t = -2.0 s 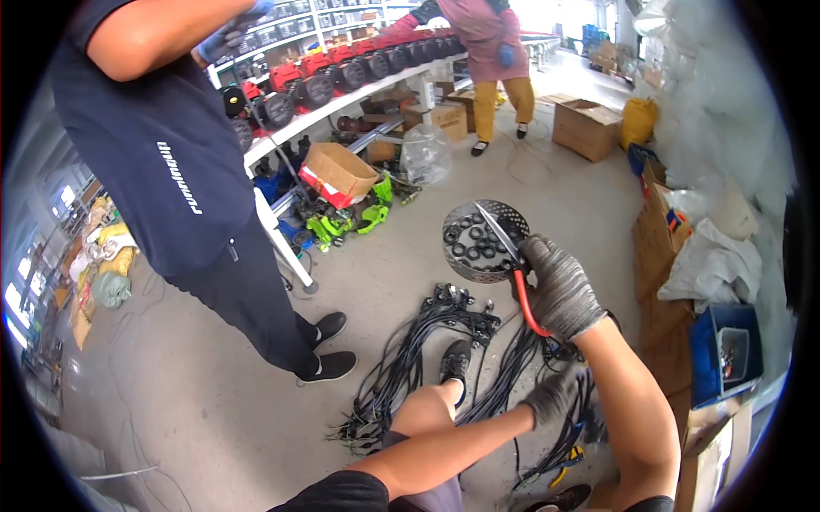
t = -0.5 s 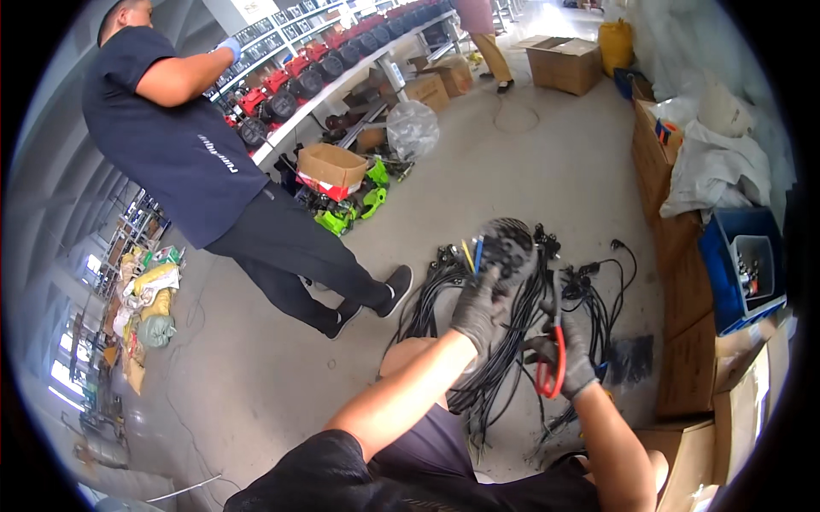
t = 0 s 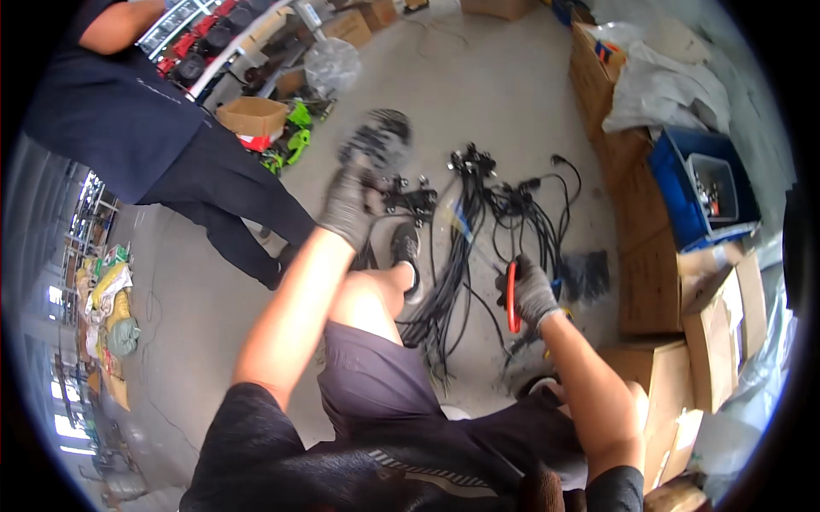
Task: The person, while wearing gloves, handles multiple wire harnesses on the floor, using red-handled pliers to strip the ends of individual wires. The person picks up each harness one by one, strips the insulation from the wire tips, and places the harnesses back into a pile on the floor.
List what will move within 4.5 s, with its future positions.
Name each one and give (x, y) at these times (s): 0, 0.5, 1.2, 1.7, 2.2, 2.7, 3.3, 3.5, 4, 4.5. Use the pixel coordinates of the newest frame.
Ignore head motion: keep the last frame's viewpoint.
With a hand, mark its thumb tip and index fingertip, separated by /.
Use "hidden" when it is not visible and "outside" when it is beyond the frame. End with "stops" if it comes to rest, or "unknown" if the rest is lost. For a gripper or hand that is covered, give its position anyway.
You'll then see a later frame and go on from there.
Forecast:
red-handled scissors: (511, 284) (538, 292) (533, 279) (533, 282) (535, 280) (515, 276) (559, 243) (578, 241) stops
round gray perforated basket: (378, 142) (271, 86) (203, 45) (183, 66) (128, 61) stops
black power cord: (492, 260) (520, 264) (511, 254) (510, 255) (515, 259) (495, 250) (538, 235) (555, 237) (558, 230) (555, 238)
left hand: (361, 148)/(369, 171) (275, 74)/(289, 81) (196, 50)/(211, 59) (174, 73)/(188, 81) (236, 74)/(249, 75) (485, 202)/(496, 206) (527, 218)/(529, 209) (541, 229)/(538, 219) (542, 224)/(544, 208) (543, 235)/(545, 230)
right hand: (499, 275)/(506, 262) (538, 265)/(535, 270) (517, 271)/(523, 256) (517, 273)/(524, 258) (518, 271)/(526, 261) (511, 271)/(517, 265) (534, 240)/(538, 224) (553, 230)/(561, 224) (560, 233)/(564, 226) (555, 230)/(565, 218)

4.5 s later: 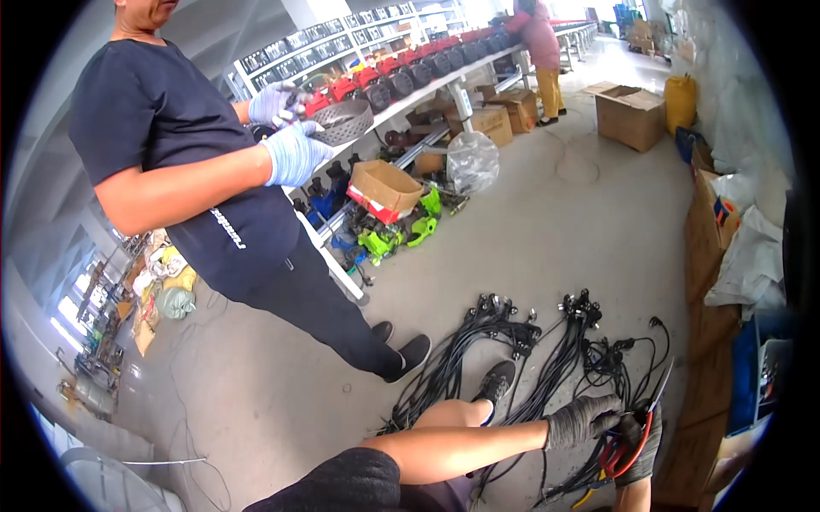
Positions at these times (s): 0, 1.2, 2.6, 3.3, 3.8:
red-handled scissors: (644, 422) (651, 429) (647, 423) (633, 448) (622, 445)
black power cord: (624, 420) (627, 426) (594, 436) (572, 436) (573, 446)
right hand: (627, 413)/(639, 404) (631, 424)/(644, 410) (628, 418)/(638, 409) (616, 451)/(625, 421) (607, 456)/(614, 427)

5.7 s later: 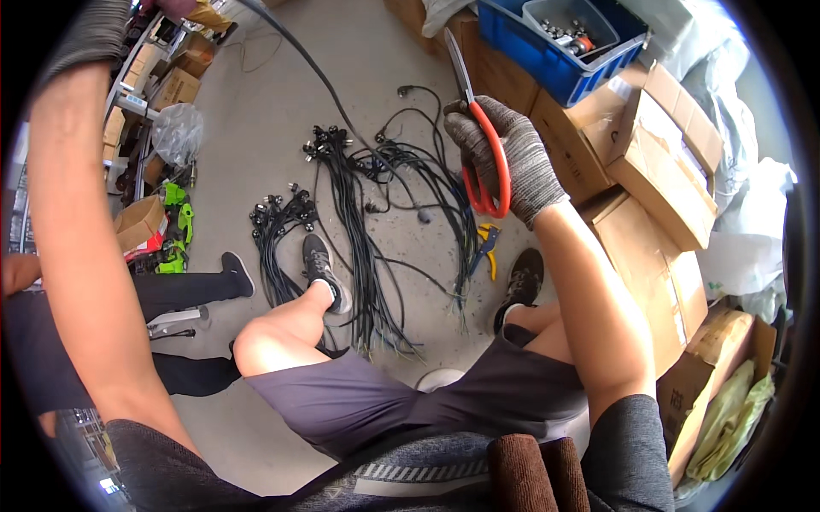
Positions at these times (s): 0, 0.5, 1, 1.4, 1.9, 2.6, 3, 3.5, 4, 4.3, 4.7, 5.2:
red-handled scissors: (482, 125) (500, 139) (491, 150) (498, 149) (525, 158) (527, 177) (500, 190) (451, 261) (436, 230) (444, 223) (441, 271) (438, 278)
black power cord: hidden hidden (253, 163) (348, 258) (374, 209) hidden hidden hidden hidden hidden hidden hidden
black power cord: hidden hidden hidden (430, 215) (430, 215) (438, 215) (462, 251) (425, 355) (408, 323) (402, 321) (389, 315) (405, 323)
right hand: (449, 120)/(455, 115) (468, 138)/(474, 130) (465, 156)/(472, 146) (470, 156)/(477, 145) (498, 160)/(502, 146) (501, 169)/(509, 172) (477, 168)/(467, 172) (425, 242)/(425, 251) (414, 254)/(416, 224) (421, 246)/(423, 217) (428, 292)/(418, 266) (425, 301)/(418, 269)

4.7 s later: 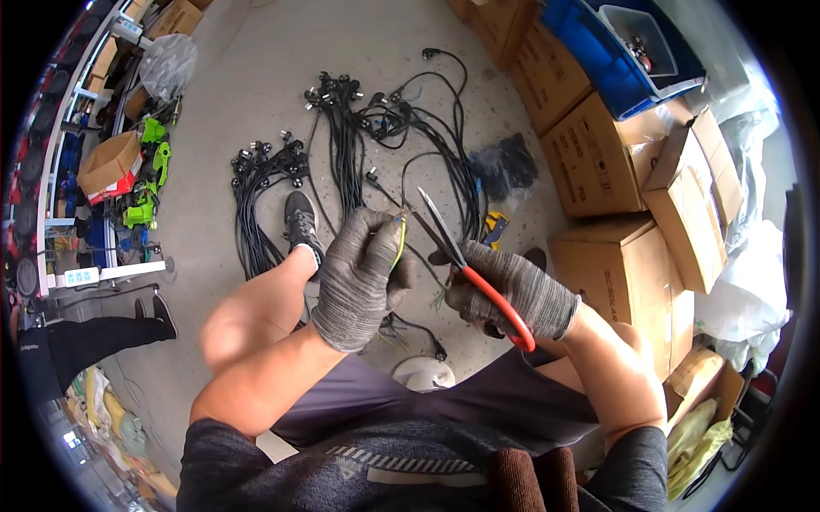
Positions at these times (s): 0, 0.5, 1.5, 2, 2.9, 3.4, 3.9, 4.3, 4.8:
red-handled scissors: (471, 274) (465, 281) (519, 196) (514, 199) (563, 181) (527, 198) (412, 352) (451, 264) (479, 177)
black power cord: (395, 315) (412, 324) (289, 162) (296, 189) (398, 189) hidden hidden hidden hidden
black power cord: hidden hidden (435, 156) (435, 156) (422, 148) (448, 258) (364, 276) (381, 269) (433, 320)
left hand: (397, 225)/(403, 232) (415, 245)/(412, 244) unknown
right hand: (455, 299)/(441, 263) (447, 307)/(440, 265) (492, 206)/(491, 195) (490, 199)/(489, 196) (540, 171)/(536, 170) (500, 195)/(481, 181) (405, 355)/(401, 335) (434, 279)/(424, 245) (441, 197)/(447, 160)

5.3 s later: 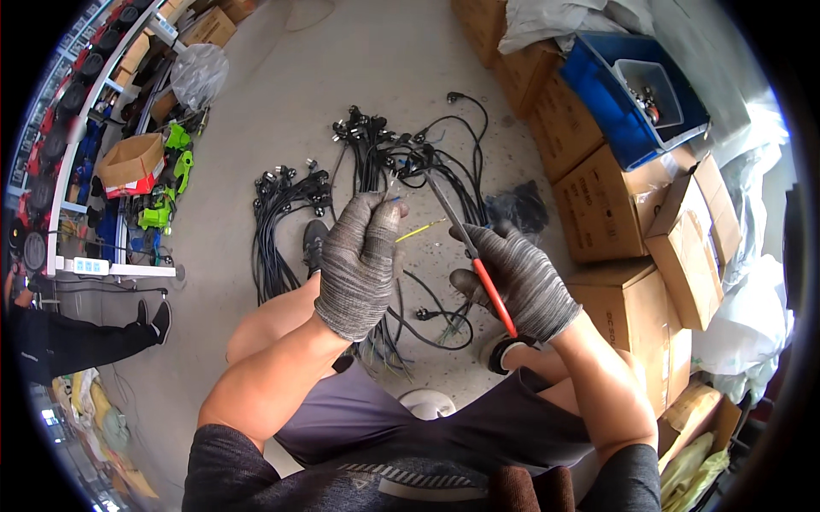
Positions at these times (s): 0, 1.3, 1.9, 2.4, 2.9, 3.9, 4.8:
red-handled scissors: (477, 264) (467, 273) (510, 223) (524, 218) (535, 213) (559, 224) (422, 346)
black power cord: (437, 344) (447, 345) (456, 266) (352, 122) (369, 252) (443, 216) hidden
black power cord: hidden hidden hidden hidden hidden (447, 152) (384, 257)
left hand: (393, 206)/(404, 209) (428, 244)/(436, 234) (383, 107)/(405, 90) unknown
right hand: (469, 271)/(463, 229) (468, 279)/(463, 239) (495, 241)/(499, 212) (510, 227)/(514, 200) (519, 217)/(525, 190) (549, 229)/(555, 227) (416, 350)/(420, 331)

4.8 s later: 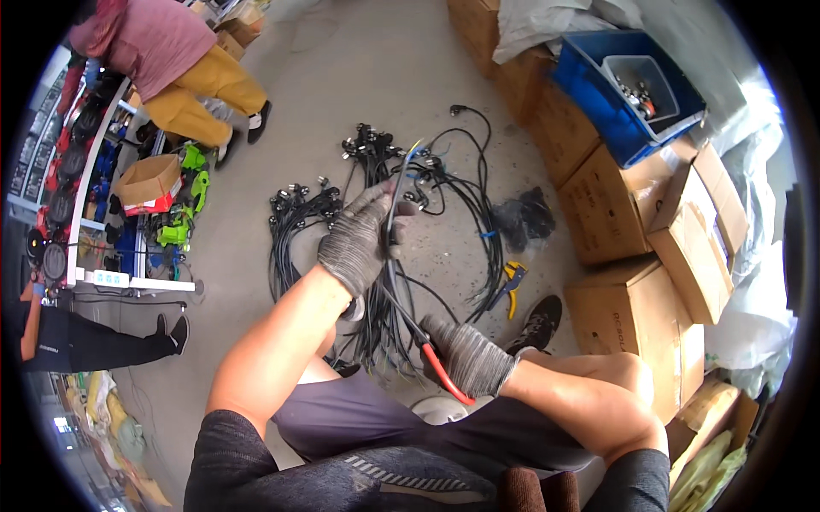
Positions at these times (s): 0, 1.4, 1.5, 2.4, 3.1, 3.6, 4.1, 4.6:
red-handled scissors: (428, 351) (480, 263) (480, 262) (494, 232) (498, 226) (495, 228) (494, 232) (502, 230)
black power cord: (389, 266) (414, 285) (415, 285) (433, 309) stops
left hand: (389, 190)/(399, 186) (380, 210)/(390, 216) (380, 210)/(389, 216) (438, 259)/(430, 253) (426, 243)/(427, 252) (426, 244)/(433, 248) (435, 263)/(433, 249) (434, 254)/(433, 245)
right hand: (422, 354)/(426, 337) (463, 282)/(458, 246) (463, 286)/(459, 249) (464, 250)/(484, 199) (470, 243)/(468, 208) (458, 254)/(463, 209) (471, 245)/(464, 216) (457, 256)/(475, 207)

